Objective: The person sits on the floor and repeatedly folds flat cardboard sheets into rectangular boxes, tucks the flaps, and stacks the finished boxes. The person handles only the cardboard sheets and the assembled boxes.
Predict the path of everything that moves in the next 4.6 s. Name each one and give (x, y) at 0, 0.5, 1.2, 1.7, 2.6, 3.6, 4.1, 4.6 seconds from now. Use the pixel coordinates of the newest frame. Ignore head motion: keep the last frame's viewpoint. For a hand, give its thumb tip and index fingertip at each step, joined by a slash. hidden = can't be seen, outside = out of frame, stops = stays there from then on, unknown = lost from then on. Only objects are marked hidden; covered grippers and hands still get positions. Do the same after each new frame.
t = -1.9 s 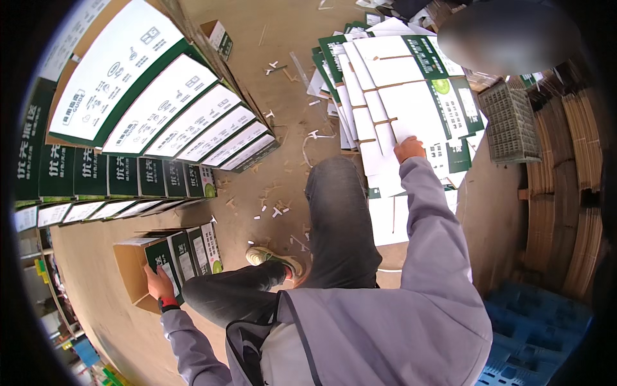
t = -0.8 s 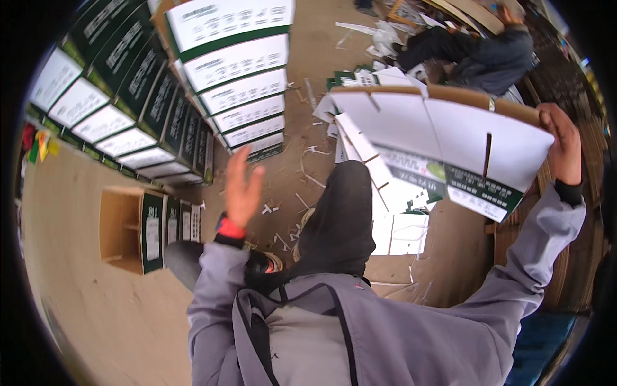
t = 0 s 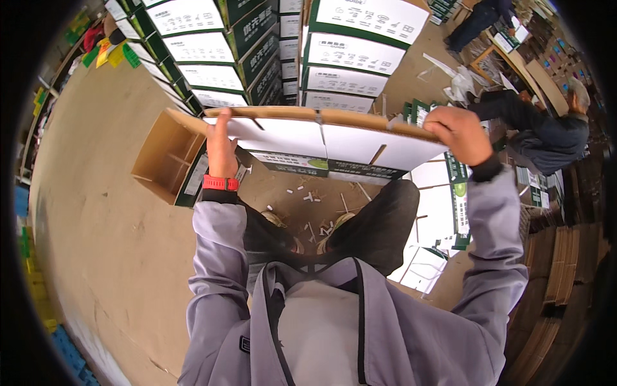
green and white cardboard box: (326, 143) (300, 167) (299, 162) (323, 177) (319, 174) (312, 175) (311, 168) (302, 169)
left hand: (222, 113)/(227, 114) (232, 147)/(220, 145) (237, 166)/(233, 157) (284, 194)/(266, 202) (276, 168)/(274, 148) (277, 165)/(275, 158) (286, 172)/(284, 166) (274, 174)/(260, 158)
right hand: (430, 125)/(431, 123) (361, 166)/(361, 160) (358, 138)/(367, 145) (362, 143)/(366, 129) (359, 181)/(363, 163) (349, 210)/(347, 202) (323, 214)/(327, 196) (315, 211)/(313, 194)

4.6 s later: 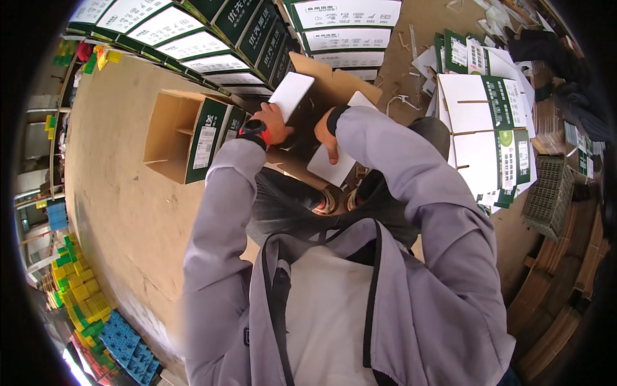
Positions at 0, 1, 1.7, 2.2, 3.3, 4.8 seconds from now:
green and white cardboard box: (318, 118) (321, 130) (315, 125) (329, 131) (331, 126) (332, 121)
left hand: (289, 127)/(270, 112) (310, 146)/(305, 136) (265, 165)/(258, 150) (279, 148)/(273, 121) (284, 144)/(276, 125) (319, 137)/(294, 108)
right hand: (336, 166)/(335, 145) (325, 150)/(315, 123) (376, 102)/(383, 86) (373, 148)/(383, 122) (402, 127)/(403, 115) (346, 127)/(368, 95)

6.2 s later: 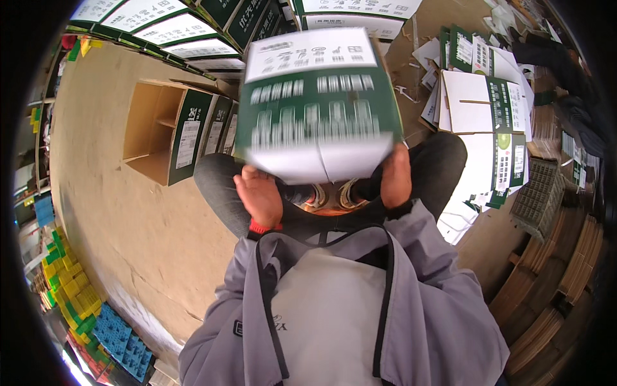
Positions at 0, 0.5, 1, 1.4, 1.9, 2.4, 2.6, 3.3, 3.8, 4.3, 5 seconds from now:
green and white cardboard box: (318, 106) (331, 129) (342, 138) (346, 149) (344, 128) (182, 139) (97, 151) (131, 145) (169, 122) (152, 125) (142, 124)
left hand: (244, 167)/(259, 148) (280, 122)/(290, 128) (303, 147)/(297, 137) (304, 154)/(298, 144) (306, 139)/(301, 131) (115, 202)/(115, 188) (60, 211)/(61, 201) (85, 175)/(85, 170) (118, 127)/(116, 122) (150, 121)/(146, 110) (148, 123)/(137, 109)
right hand: (395, 145)/(377, 136) (381, 132)/(376, 134) (351, 152)/(350, 148) (351, 147)/(352, 150) (356, 136)/(353, 121) (417, 124)/(417, 116) (403, 124)/(405, 119) (412, 133)/(414, 131) (411, 138)/(412, 135) (457, 186)/(459, 190) (463, 177)/(459, 179)

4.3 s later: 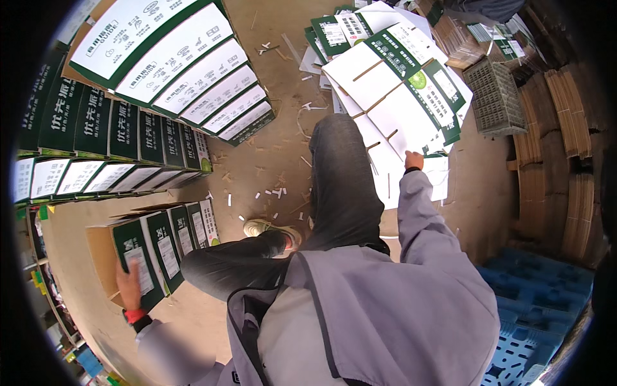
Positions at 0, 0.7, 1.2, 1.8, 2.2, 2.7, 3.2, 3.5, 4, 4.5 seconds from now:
green and white cardboard box: (397, 92) (387, 85) (371, 99) (296, 166) (234, 170) (235, 180) (231, 181) (230, 179) stops
left hand: (127, 260)/(119, 254) (125, 263)/(112, 256) (225, 195)/(204, 167) (173, 256)/(150, 242) (166, 222)/(157, 221) (192, 219)/(188, 213) (176, 222)/(174, 218) (183, 222)/(178, 214) (188, 208)/(183, 200) (185, 210)/(178, 200)
right hand: (401, 148)/(406, 148) (398, 136)/(398, 140) (507, 136)/(485, 120) (509, 78)/(468, 62) (310, 88)/(296, 90) (291, 110)/(291, 114) (288, 110)/(291, 111) stops

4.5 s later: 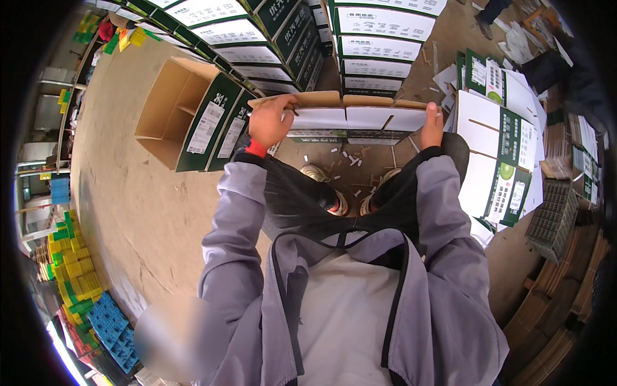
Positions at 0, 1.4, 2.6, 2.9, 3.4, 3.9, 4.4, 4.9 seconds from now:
green and white cardboard box: (345, 118) (366, 126) (358, 142) (356, 141) (360, 133) (355, 122) (354, 125) (352, 119)
left hand: (290, 112)/(290, 99) (324, 123)/(329, 117) (363, 153)/(370, 128) (360, 156)/(369, 134) (333, 87)/(335, 69) (325, 148)/(310, 125) (315, 154)/(315, 122) (336, 133)/(325, 108)
right hand: (429, 103)/(427, 105) (395, 141)/(404, 136) (362, 138)/(382, 116) (370, 146)/(377, 127) (392, 188)/(383, 168) (402, 140)/(398, 127) (393, 154)/(389, 124) (368, 120)/(392, 94)

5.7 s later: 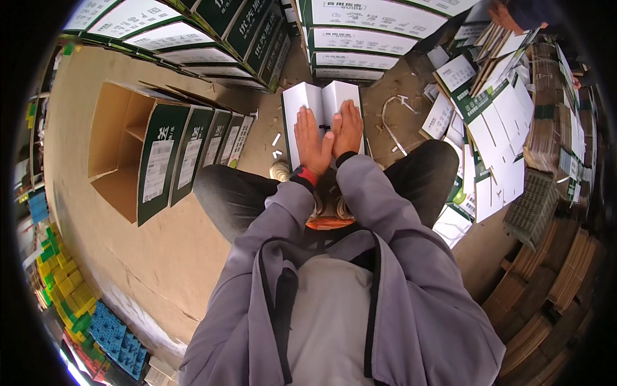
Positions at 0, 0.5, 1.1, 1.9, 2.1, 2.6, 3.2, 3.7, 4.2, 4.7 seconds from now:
green and white cardboard box: (323, 125) (327, 127) (330, 150) (333, 139) (337, 141) (323, 132) (65, 145) (96, 162) (98, 171) (113, 156)
left hand: (332, 133)/(308, 109) (290, 127)/(290, 124) (272, 144)/(284, 140) (291, 151)/(288, 142) (295, 154)/(290, 145) (262, 150)/(256, 143) unknown
right hand: (334, 116)/(345, 100) (362, 113)/(355, 115) (377, 137)/(362, 143) (340, 142)/(339, 142) (338, 144)/(338, 146) (415, 98)/(417, 79) (381, 131)/(381, 127) (390, 142)/(391, 139) (389, 144)/(390, 141) (374, 144)/(376, 139)

